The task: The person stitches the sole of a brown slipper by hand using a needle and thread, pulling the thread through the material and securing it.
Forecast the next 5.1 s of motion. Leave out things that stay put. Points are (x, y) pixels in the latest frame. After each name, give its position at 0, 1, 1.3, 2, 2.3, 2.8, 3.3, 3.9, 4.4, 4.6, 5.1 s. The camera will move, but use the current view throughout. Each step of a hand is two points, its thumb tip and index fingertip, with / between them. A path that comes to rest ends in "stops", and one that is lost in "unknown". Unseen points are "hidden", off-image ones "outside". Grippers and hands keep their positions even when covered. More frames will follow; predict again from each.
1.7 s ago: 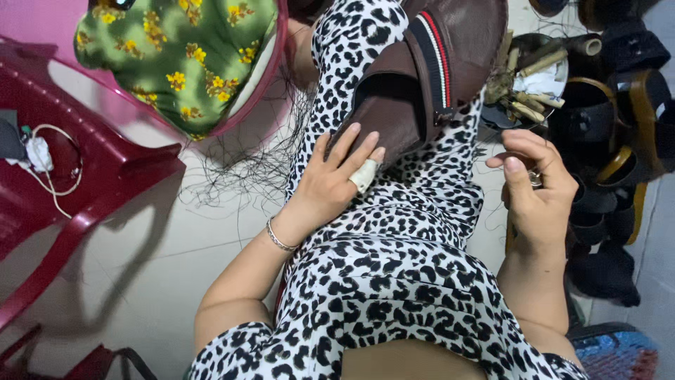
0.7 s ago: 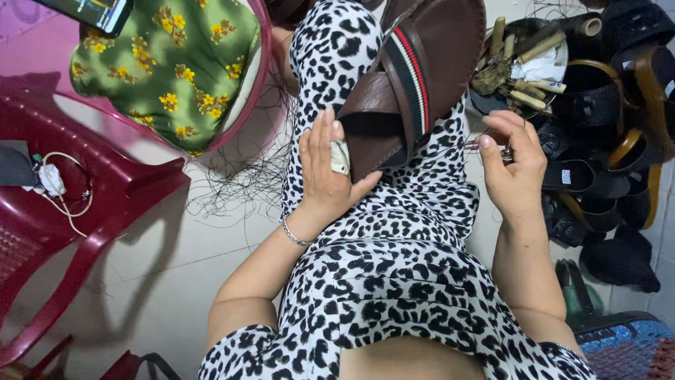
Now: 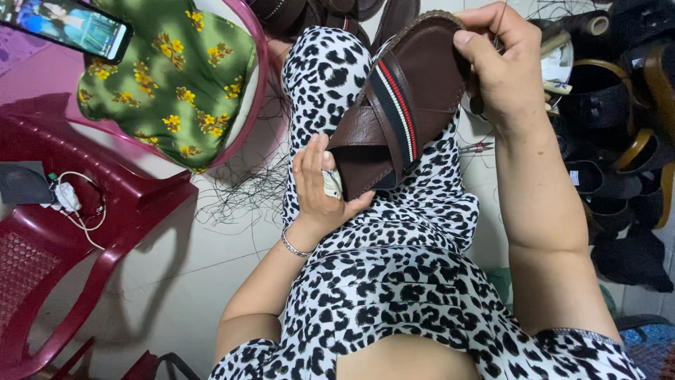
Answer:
brown slipper with striped strap: (399, 106) (361, 138) (360, 135) (387, 107) (384, 125) (372, 175) (381, 204) (401, 217) (370, 189) (362, 197) (353, 234)
red thread snips: (478, 147) (478, 147) (471, 147) (454, 146) (494, 131) (522, 147) (526, 143) (545, 147) (506, 138) (508, 128) (454, 193)
wooden-handled stitching awl: (476, 97) (447, 128) (454, 130) (470, 133) (477, 135) (510, 189) (512, 188) (512, 198) (482, 198) (483, 199) (467, 220)
left hand: (374, 191)/(328, 153) (358, 189)/(309, 142) (361, 189)/(309, 143) (358, 187)/(320, 157) (349, 163)/(328, 151) (341, 200)/(319, 180) (368, 232)/(382, 217) (399, 220)/(390, 198) (442, 182)/(443, 189) (451, 190)/(436, 188) (445, 205)/(443, 205)
right hand: (460, 37)/(457, 22) (446, 136)/(447, 137) (479, 149)/(481, 141) (445, 155)/(448, 152) (478, 130)/(482, 132) (547, 150)/(524, 137) (542, 149)/(534, 121) (560, 161)/(552, 119) (525, 155)/(509, 122) (517, 162)/(520, 119) (452, 220)/(476, 171)

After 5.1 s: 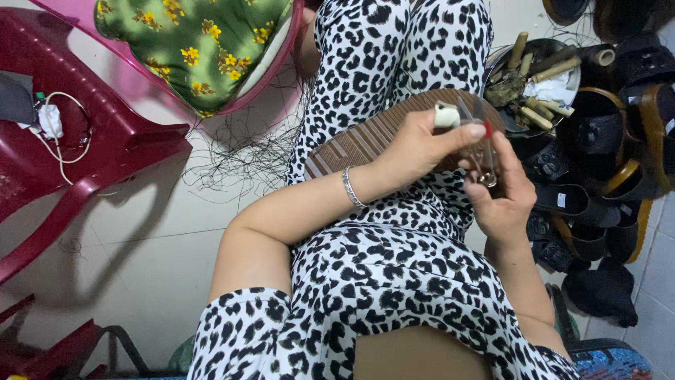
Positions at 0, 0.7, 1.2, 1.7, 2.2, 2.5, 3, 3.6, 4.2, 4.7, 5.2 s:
brown slipper with striped strap: (390, 135) (390, 135) (390, 135) (403, 127) (403, 127) (403, 121) (405, 118) (433, 114) (405, 119) (407, 131) (407, 131)
red thread snips: (484, 142) (499, 165) (558, 160) (531, 163) (531, 149) (517, 124) (512, 131) (500, 155) (497, 156) (491, 154) (528, 141)
wooden-handled stitching awl: (485, 184) (490, 204) (505, 212) (505, 204) (502, 198) (485, 177) (490, 181) hidden hidden hidden hidden
left hand: (486, 134)/(479, 141) (498, 174)/(480, 182) (502, 170)/(495, 143) (471, 145)/(484, 144) (469, 140)/(477, 142) (469, 146)/(475, 140) (473, 148)/(470, 142) (491, 146)/(471, 151) (499, 140)/(501, 143) (480, 108)/(476, 123) (209, 51)/(229, 70)
right hand: (471, 180)/(501, 136) (513, 183)/(505, 137) (536, 179)/(564, 143) (549, 170)/(524, 145) (545, 153)/(521, 140) (535, 127)/(510, 116) (531, 129)/(509, 120) (487, 156)/(506, 144) (485, 152)/(499, 145) (483, 155)/(495, 148) (525, 146)/(531, 139)

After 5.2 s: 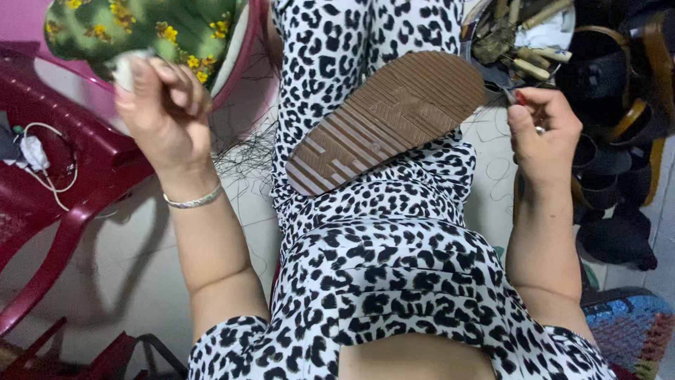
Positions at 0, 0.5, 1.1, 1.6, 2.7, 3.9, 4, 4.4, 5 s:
brown slipper with striped strap: (385, 121) (385, 121) (395, 121) (381, 107) (387, 120) (381, 123) (373, 123) (370, 127) (362, 132)
red thread snips: (517, 99) (501, 110) (499, 108) (500, 109) (492, 107) (424, 121) (418, 121) (402, 135) (303, 112)
left hand: (138, 62)/(169, 79) (448, 132)/(424, 116) (430, 80)/(419, 82) (452, 89)/(438, 93) (390, 82)/(389, 60) (310, 140)/(301, 157) (308, 132)/(301, 138) (293, 86)/(295, 92) (253, 92)/(264, 99)
right hand: (514, 106)/(520, 96) (492, 116)/(505, 101) (493, 116)/(504, 100) (493, 115)/(505, 100) (486, 114)/(497, 94) (416, 133)/(426, 105) (411, 135)/(421, 107) (398, 147)/(404, 119) (306, 119)/(315, 93)

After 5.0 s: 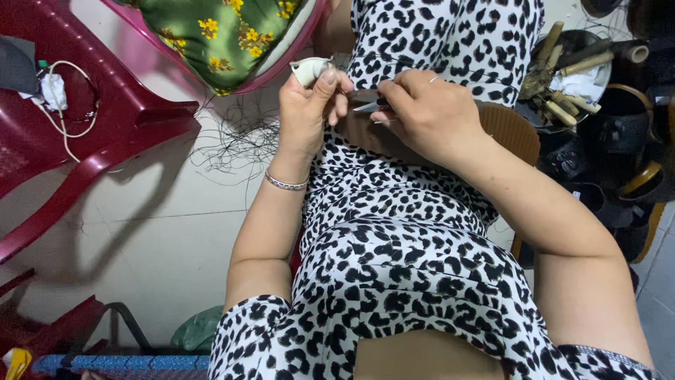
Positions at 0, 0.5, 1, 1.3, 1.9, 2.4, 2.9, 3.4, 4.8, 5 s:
brown slipper with striped strap: (432, 132) (428, 135) (438, 132) (446, 131) (446, 131) (436, 143) (454, 113) (442, 119) outside outside
red thread snips: (371, 102) (373, 103) (362, 104) (437, 113) (577, 130) (538, 160) (595, 126) (562, 114) (486, 91) (475, 108)
wooden-handled stitching awl: (380, 120) (383, 123) (368, 123) (363, 118) (552, 188) (533, 204) (543, 170) (524, 166) hidden hidden
left hand: (334, 71)/(339, 81) (324, 71)/(328, 83) (330, 75)/(332, 88) (313, 75)/(314, 77) (238, 154)/(222, 148) (350, 110)/(347, 93) (342, 89)/(351, 83) (357, 94)/(353, 70) (345, 64)/(350, 63) (344, 62)/(350, 60)
right hand: (373, 110)/(388, 86) (372, 105)/(388, 88) (378, 99)/(385, 98) (379, 99)/(384, 98) (555, 135)/(558, 130) (515, 164)/(521, 158) (580, 123)/(571, 119) (545, 112)/(549, 110) (477, 87)/(479, 86) (472, 108)/(473, 107)

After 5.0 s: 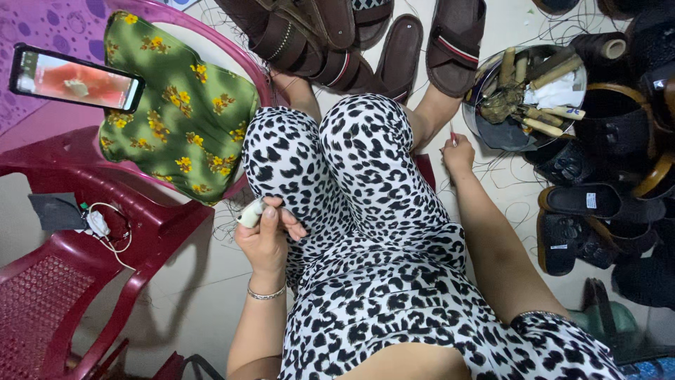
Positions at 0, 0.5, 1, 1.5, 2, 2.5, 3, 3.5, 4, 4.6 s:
brown slipper with striped strap: (400, 57) (400, 57) (400, 57) (402, 20) (363, 194) (373, 204) (373, 181) (377, 190) (355, 211) (351, 211)
wooden-handled stitching awl: hidden hidden hidden (430, 66) (430, 105) (430, 152) (431, 207) (417, 189) (416, 220) (415, 261)
left hand: (272, 210)/(279, 202) (274, 210)/(281, 203) (278, 210)/(286, 205) (281, 216)/(292, 206) (308, 219)/(317, 210) (339, 250)/(330, 231) (375, 258)/(357, 242) (365, 233)/(352, 231) (382, 222)/(355, 180) (205, 172)/(215, 177)
right hand: (449, 139)/(451, 136) (425, 103)/(428, 95) (397, 95)/(399, 92) (439, 14)/(449, 34) (368, 239)/(376, 232) (371, 256)/(365, 250) (422, 175)/(427, 146) (392, 184)/(403, 164) (382, 271)/(379, 267) (406, 241)/(402, 233)

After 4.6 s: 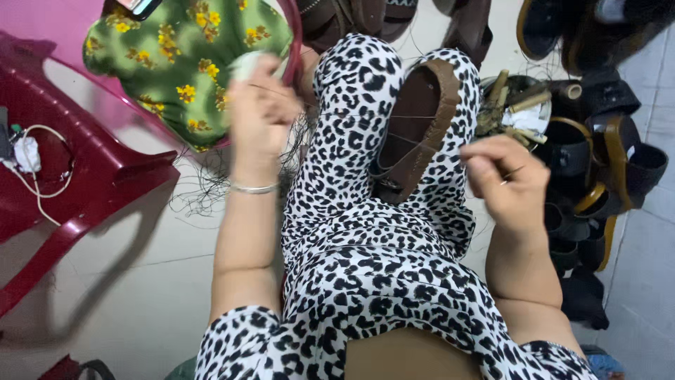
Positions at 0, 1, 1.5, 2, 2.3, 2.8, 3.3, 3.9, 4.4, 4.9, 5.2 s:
brown slipper with striped strap: (416, 129) (418, 132) (418, 132) (418, 132) (418, 132) (418, 132) (426, 127) (432, 116) (436, 109) (439, 92) (434, 97)
wooden-handled stitching awl: (475, 179) (467, 169) (474, 167) (502, 151) (526, 135) (478, 125) (467, 121) (467, 111) (463, 108) (457, 106) (454, 120)
black stitching thread: (406, 118) (451, 129) (400, 143) (396, 132) (399, 167) (425, 118) (415, 46) (413, 61) (419, 130) (434, 111) (448, 94)
left hand: (264, 63)/(278, 69) (442, 91)/(433, 99) (346, 184)/(349, 180) (222, 164)/(201, 167) (227, 176)/(217, 171) (383, 82)/(369, 52) (444, 144)/(445, 56) (451, 135)/(441, 54) (390, 124)/(378, 113) (443, 107)/(424, 121) (443, 113)/(446, 103)
right hand: (472, 157)/(464, 153) (468, 140)/(462, 132) (479, 138)/(471, 133) (508, 121)/(502, 119) (559, 101)/(557, 93) (481, 145)/(479, 114) (483, 140)/(462, 113) (469, 117)/(474, 103) (465, 111)/(469, 103) (461, 111)/(467, 101) (464, 126)/(469, 116)

